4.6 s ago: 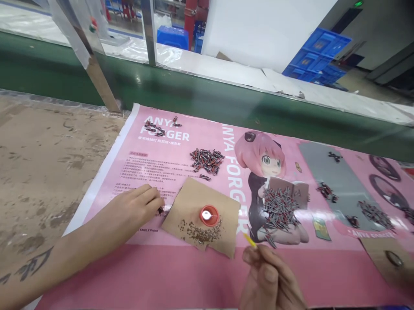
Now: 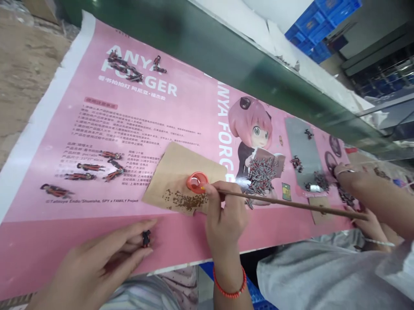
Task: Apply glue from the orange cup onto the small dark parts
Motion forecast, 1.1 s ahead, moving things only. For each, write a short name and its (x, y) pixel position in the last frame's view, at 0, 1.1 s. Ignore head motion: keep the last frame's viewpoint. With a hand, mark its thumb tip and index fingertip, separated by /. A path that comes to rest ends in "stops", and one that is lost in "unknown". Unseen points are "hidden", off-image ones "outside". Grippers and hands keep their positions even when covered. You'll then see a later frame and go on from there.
long wooden glue applicator with yellow tip: (283, 202) (189, 281)
right hand: (213, 186)/(206, 191) (152, 256)/(152, 250)

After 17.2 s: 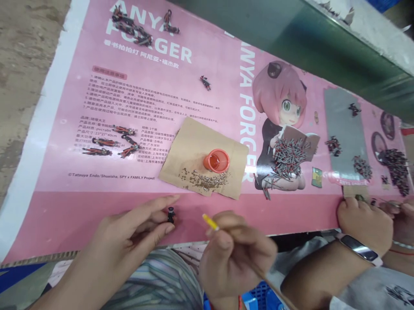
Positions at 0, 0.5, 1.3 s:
long wooden glue applicator with yellow tip: hidden (330, 202) (240, 268)
left hand: (167, 226)/(179, 206) (174, 232)/(172, 205) (179, 223)/(172, 210)

